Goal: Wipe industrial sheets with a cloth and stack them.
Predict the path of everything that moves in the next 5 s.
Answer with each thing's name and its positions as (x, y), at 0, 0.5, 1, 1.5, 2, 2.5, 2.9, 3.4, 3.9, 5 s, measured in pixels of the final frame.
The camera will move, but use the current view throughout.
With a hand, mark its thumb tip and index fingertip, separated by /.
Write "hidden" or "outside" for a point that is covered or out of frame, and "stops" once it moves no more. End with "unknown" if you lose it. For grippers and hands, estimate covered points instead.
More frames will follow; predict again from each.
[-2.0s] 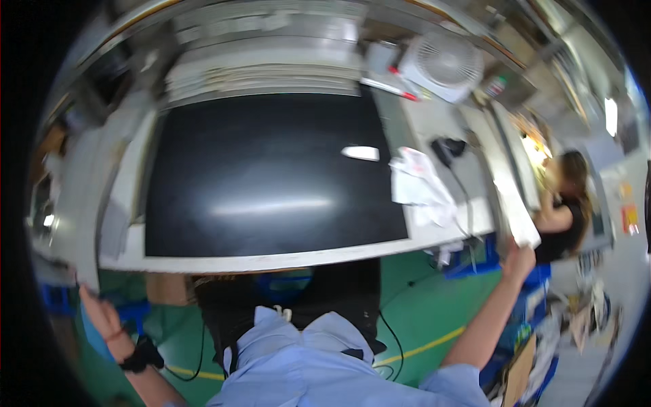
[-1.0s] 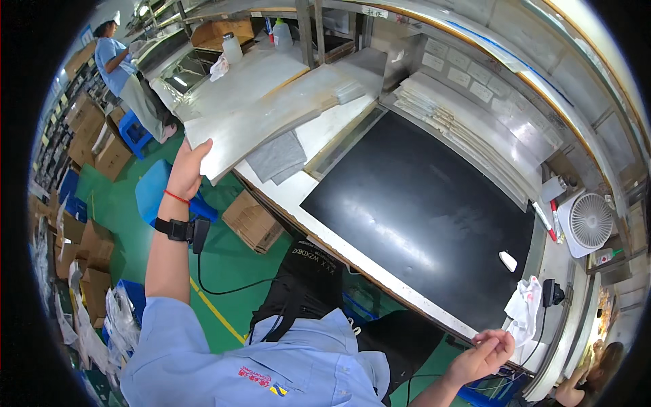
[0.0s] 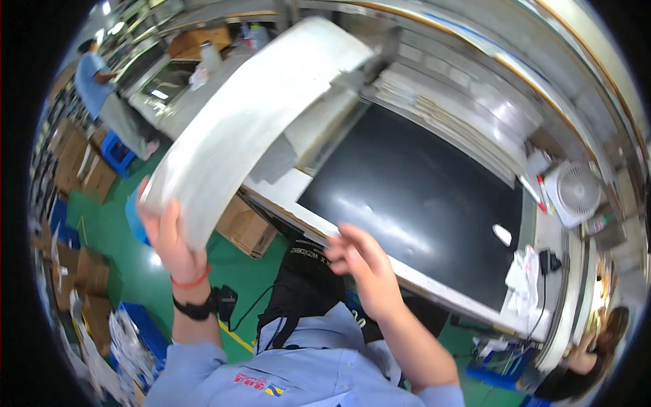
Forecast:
stack of translucent plastic sheets: (249, 117) (449, 171) (417, 244) (446, 242) (432, 243) (440, 225) (440, 226) (427, 264) (420, 251) (426, 253)
small white scraper tool: (501, 235) (501, 235) (501, 235) (501, 235) (501, 235) (501, 235) (501, 235) (501, 235) (501, 235) (414, 317)
left hand: (169, 206)/(149, 179) (285, 297)/(265, 208) (344, 211)/(345, 192) (370, 229)/(363, 175) (336, 157)/(351, 167) (344, 154)/(350, 169) (331, 147)/(355, 152) (362, 214)/(373, 177) (349, 179)/(366, 171) (383, 331)/(402, 311)
right hand: (347, 250)/(343, 226) (468, 204)/(476, 173) (457, 276)/(464, 250) (506, 311)/(528, 299) (535, 309)/(538, 285) (524, 285)/(533, 283) (545, 291)/(544, 266) (519, 303)/(525, 288) (537, 291)/(547, 271) (420, 328)/(431, 315)

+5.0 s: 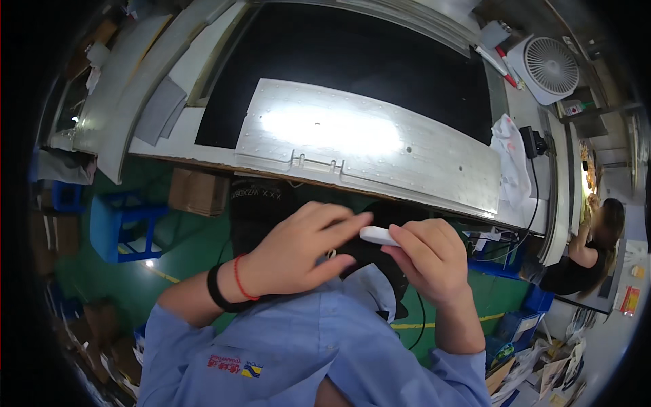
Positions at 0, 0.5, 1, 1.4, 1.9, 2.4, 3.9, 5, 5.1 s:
stack of translucent plastic sheets: (374, 146) (374, 146) (374, 146) (374, 146) (374, 146) (374, 146) (379, 145) (365, 123) (366, 122)
white wiping cloth: (511, 163) (511, 163) (511, 163) (511, 163) (507, 139) (533, 145) (532, 174) stops
small white scraper tool: (378, 236) (484, 96) stops
left hand: (346, 261)/(363, 228) (313, 248)/(311, 249) (306, 227)/(310, 222) (295, 221)/(302, 213) (288, 214)/(290, 170) (263, 189)/(292, 92) (277, 172)/(312, 92) (286, 81)/(306, 58) (285, 80)/(304, 58)
right hand: (393, 246)/(402, 228) (482, 96)/(493, 92) (462, 97)/(473, 92) (360, 259)/(372, 255) (515, 148)/(522, 139) (553, 128)/(555, 112) (432, 184)/(447, 130) (406, 171)/(405, 80) (405, 167)/(404, 78)

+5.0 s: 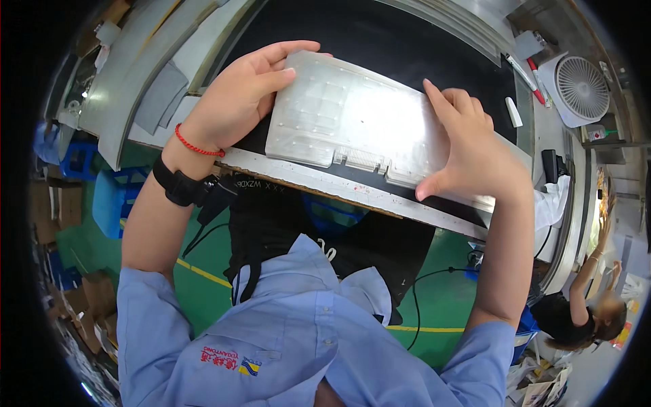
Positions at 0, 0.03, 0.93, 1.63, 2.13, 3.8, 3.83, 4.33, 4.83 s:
left hand: (297, 74)/(323, 50) (296, 74)/(321, 49) (282, 74)/(299, 56) (284, 72)/(300, 53) (287, 71)/(303, 56) (286, 72)/(303, 55) stops
right hand: (419, 186)/(432, 87) (419, 182)/(431, 84) (411, 108)/(425, 102) (411, 104)/(424, 98) (409, 112)/(425, 97) (413, 105)/(426, 100) (413, 105)/(426, 100) (416, 104)/(430, 91) (421, 121)/(438, 107)

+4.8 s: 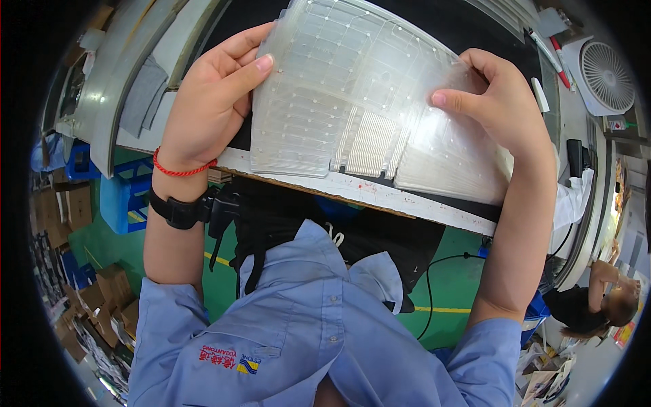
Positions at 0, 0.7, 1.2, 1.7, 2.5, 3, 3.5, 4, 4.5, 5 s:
left hand: (264, 57)/(286, 29) (268, 50)/(287, 29) (265, 48)/(289, 29) (269, 51)/(288, 28) (266, 51)/(286, 29) (267, 55)/(284, 27) (270, 48)/(286, 33) (278, 47)/(292, 39) (278, 47)/(290, 32) (286, 45)/(290, 31)
right hand: (435, 101)/(455, 84) (438, 97)/(464, 86) (436, 98)/(461, 86) (439, 95)/(462, 84) (437, 95)/(460, 82) (441, 92)/(469, 85) (445, 89)/(471, 85) (443, 89)/(465, 81) stops

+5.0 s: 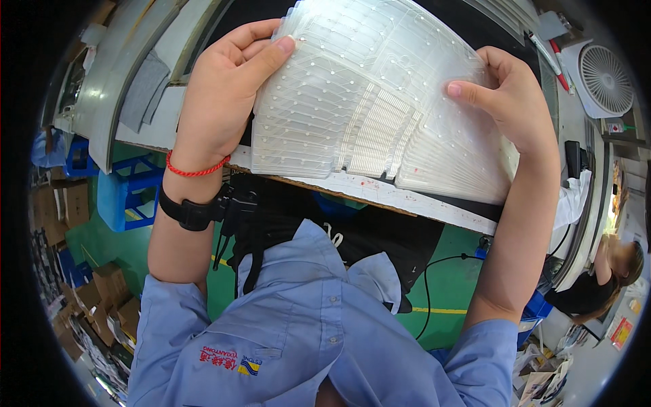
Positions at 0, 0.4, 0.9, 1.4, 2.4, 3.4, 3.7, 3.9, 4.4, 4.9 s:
left hand: (290, 43)/(293, 29) (274, 47)/(281, 24) (274, 47)/(290, 24) (273, 43)/(289, 23) (267, 50)/(290, 31) (268, 50)/(291, 29) (271, 49)/(291, 30) (271, 48)/(293, 30) (262, 52)/(285, 24) (265, 49)/(289, 29)
right hand: (447, 89)/(467, 81) (462, 100)/(472, 81) (461, 101)/(473, 89) (460, 106)/(472, 92) (460, 100)/(471, 85) (465, 95)/(477, 82) stops

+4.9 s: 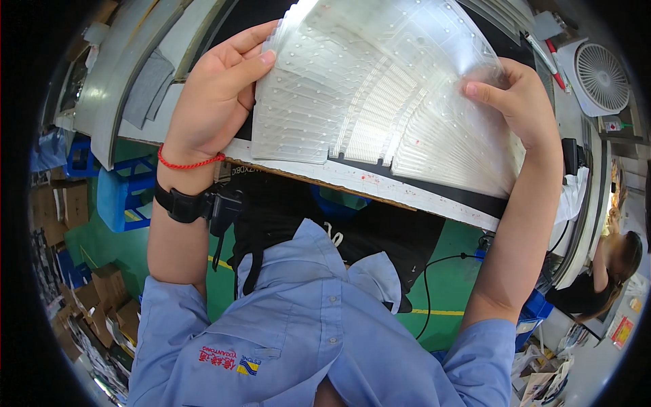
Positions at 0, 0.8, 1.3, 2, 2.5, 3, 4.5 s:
left hand: (269, 47)/(291, 29) (269, 44)/(293, 31) (319, 28)/(320, 38) (284, 44)/(309, 28) (275, 52)/(302, 32) (274, 49)/(300, 32) (266, 42)/(298, 30)
right hand: (463, 92)/(473, 76) (465, 89)/(474, 74) (460, 96)/(468, 74) (481, 119)/(485, 103) (485, 115)/(489, 102) (486, 111)/(491, 98) (485, 111)/(490, 96)

